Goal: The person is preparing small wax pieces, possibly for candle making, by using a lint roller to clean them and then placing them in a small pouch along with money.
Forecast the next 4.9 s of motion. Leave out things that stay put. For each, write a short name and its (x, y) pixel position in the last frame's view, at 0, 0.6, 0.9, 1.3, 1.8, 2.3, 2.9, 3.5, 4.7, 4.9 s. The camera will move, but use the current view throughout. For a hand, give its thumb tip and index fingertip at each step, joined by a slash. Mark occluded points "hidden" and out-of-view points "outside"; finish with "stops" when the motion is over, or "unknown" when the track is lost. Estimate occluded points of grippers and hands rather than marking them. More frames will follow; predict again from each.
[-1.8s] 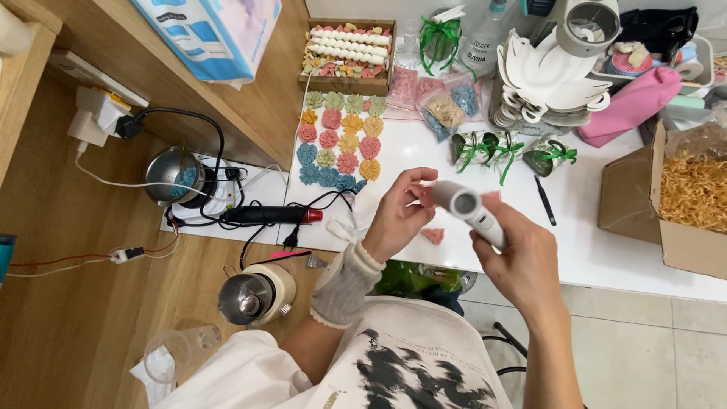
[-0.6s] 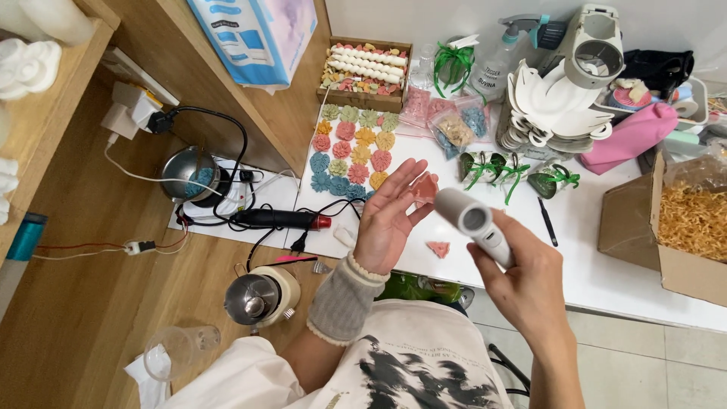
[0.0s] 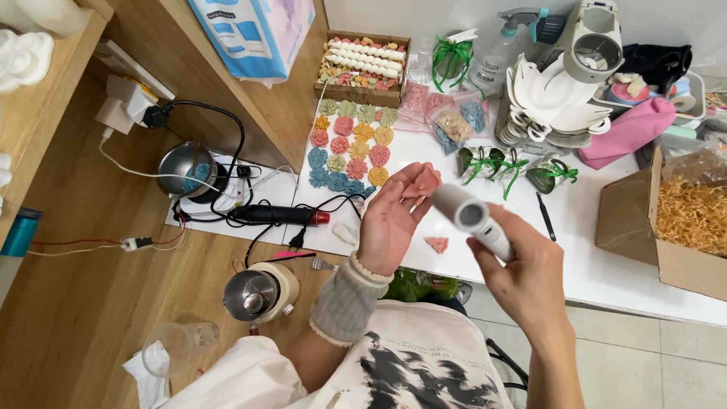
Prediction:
white handheld mini fan: (473, 220) (489, 210) (482, 218) (481, 217) (480, 218) (481, 223) (496, 221) (488, 226) (475, 239) (479, 237)
pink triangular wax piece: (423, 183) (431, 187) (429, 187) (428, 187) (428, 187) (429, 187) (434, 190) (431, 185) (419, 212) (419, 213)
left hand: (398, 185)/(418, 165) (402, 189)/(420, 168) (412, 198)/(421, 168) (412, 198)/(422, 168) (409, 195)/(422, 169) (409, 195)/(422, 170) (411, 196)/(425, 169) (421, 199)/(425, 177) (409, 185)/(441, 178) (409, 186)/(442, 178)
right hand: (474, 240)/(482, 207) (485, 234)/(497, 197) (481, 237)/(491, 202) (481, 236)/(489, 204) (479, 238)/(488, 205) (483, 242)/(488, 209) (494, 240)/(503, 206) (485, 245)/(491, 207) (483, 261)/(480, 226) (488, 255)/(482, 221)

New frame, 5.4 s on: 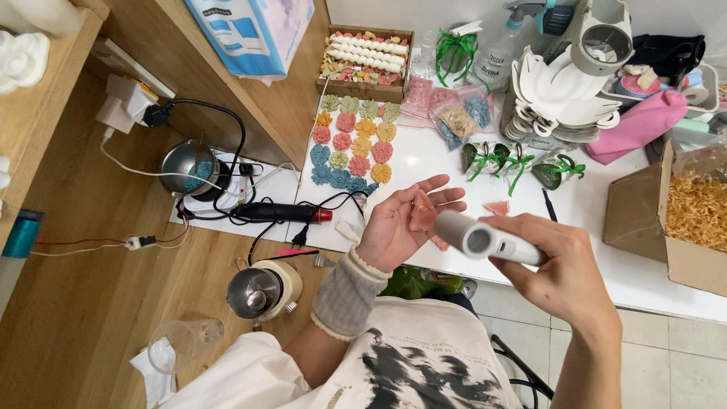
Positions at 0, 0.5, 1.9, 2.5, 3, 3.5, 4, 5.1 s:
white handheld mini fan: (483, 240) (474, 245) (472, 233) (487, 209) (481, 214) (472, 216) (472, 217) (467, 228)
right hand: (496, 258)/(486, 224) (492, 262)/(476, 224) (482, 248)/(476, 213) (485, 231)/(491, 197) (487, 235)/(487, 199) (480, 239)/(477, 199) (479, 241)/(476, 200) (481, 248)/(472, 204)

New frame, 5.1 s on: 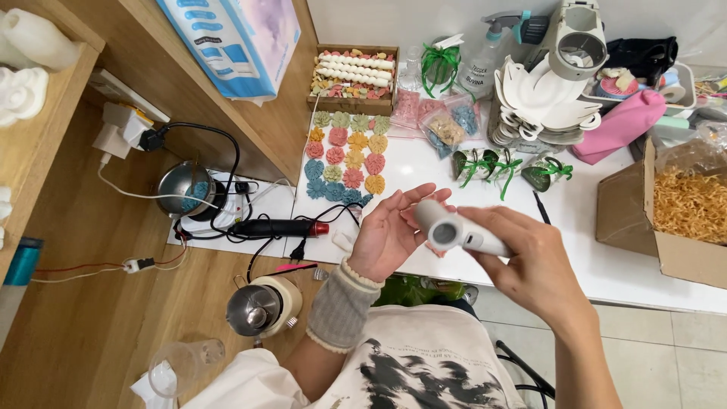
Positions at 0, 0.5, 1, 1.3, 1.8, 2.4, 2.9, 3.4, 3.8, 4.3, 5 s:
white handheld mini fan: (456, 232) (461, 223) (464, 224) (469, 223) (474, 225) (474, 237) (486, 230) (478, 237) (462, 256) (461, 246) (488, 228)
right hand: (471, 251)/(458, 209) (476, 246)/(467, 204) (473, 245)/(468, 206) (478, 242)/(474, 204) (477, 244)/(474, 207) (487, 256)/(476, 215) (490, 250)/(485, 209) (486, 252)/(480, 213) (482, 279)/(466, 235) (477, 264)/(463, 224) (494, 248)/(491, 211)

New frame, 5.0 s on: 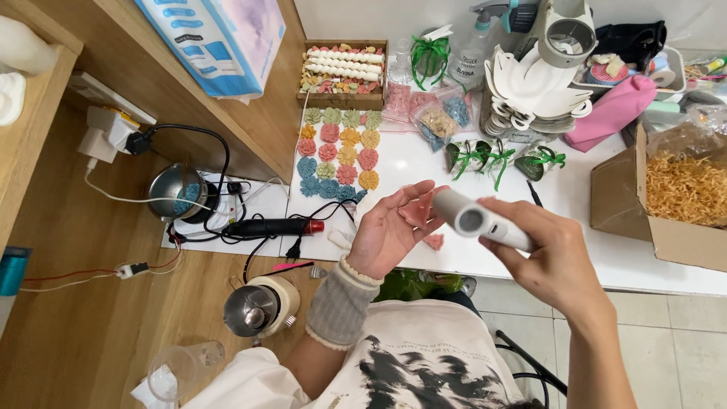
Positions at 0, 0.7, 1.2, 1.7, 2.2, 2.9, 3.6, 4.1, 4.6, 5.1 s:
white handheld mini fan: (479, 222) (461, 244) (458, 237) (458, 220) (466, 215) (456, 240) (464, 228) (473, 217) (470, 226) (470, 234)
right hand: (487, 242)/(482, 205) (480, 264)/(465, 222) (479, 259)/(462, 217) (469, 241)/(462, 200) (476, 236)/(469, 196) (479, 259)/(462, 216) (477, 251)/(465, 209) (479, 238)/(476, 200) (480, 247)/(473, 207) (484, 254)/(471, 213)

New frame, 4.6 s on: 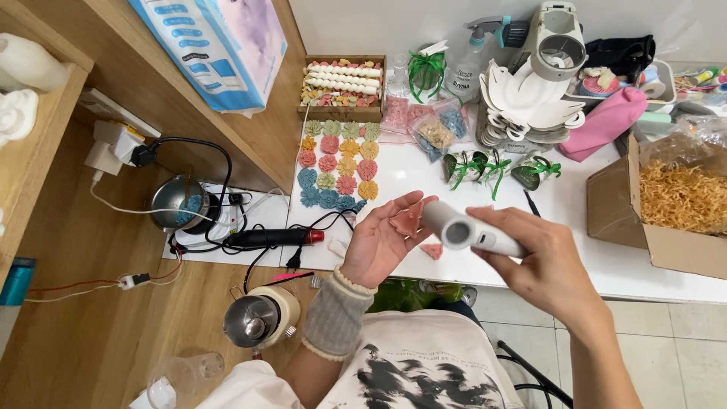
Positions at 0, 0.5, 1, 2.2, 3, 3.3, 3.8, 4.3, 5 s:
white handheld mini fan: (468, 232) (468, 240) (464, 251) (471, 239) (467, 243) (460, 254) (467, 243) (469, 236) (457, 269)
right hand: (478, 252)/(471, 214) (483, 259)/(469, 219) (489, 274)/(468, 228) (481, 259)/(472, 210) (485, 263)/(476, 224) (488, 276)/(464, 229) (483, 260)/(471, 215) (488, 257)/(475, 212) (483, 287)/(459, 242)

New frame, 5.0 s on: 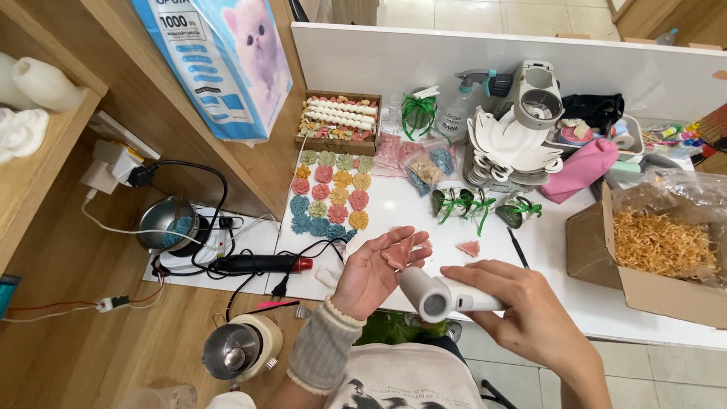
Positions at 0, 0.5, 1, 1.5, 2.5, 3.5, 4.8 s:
white handheld mini fan: (444, 297) (452, 292) (454, 288) (454, 284) (497, 297) (483, 291) (465, 265)
pink triangular wax piece: (396, 252) (401, 252) (403, 253) (403, 254) (380, 258) (380, 258) hidden
pink triangular wax piece: (419, 279) (419, 279) (419, 279) (419, 279) (419, 279) (424, 252) (421, 219)
left hand: (386, 235)/(412, 231) (390, 234)/(416, 229) (391, 235)/(417, 230) (389, 237)/(414, 231) (399, 271)/(386, 262) (438, 271)/(423, 248) (380, 222)/(413, 206)
right hand: (469, 316)/(447, 271) (478, 311)/(454, 267) (482, 308)/(459, 263) (479, 301)/(458, 255) (499, 317)/(501, 289) (484, 311)/(485, 279) (471, 282)/(469, 242)

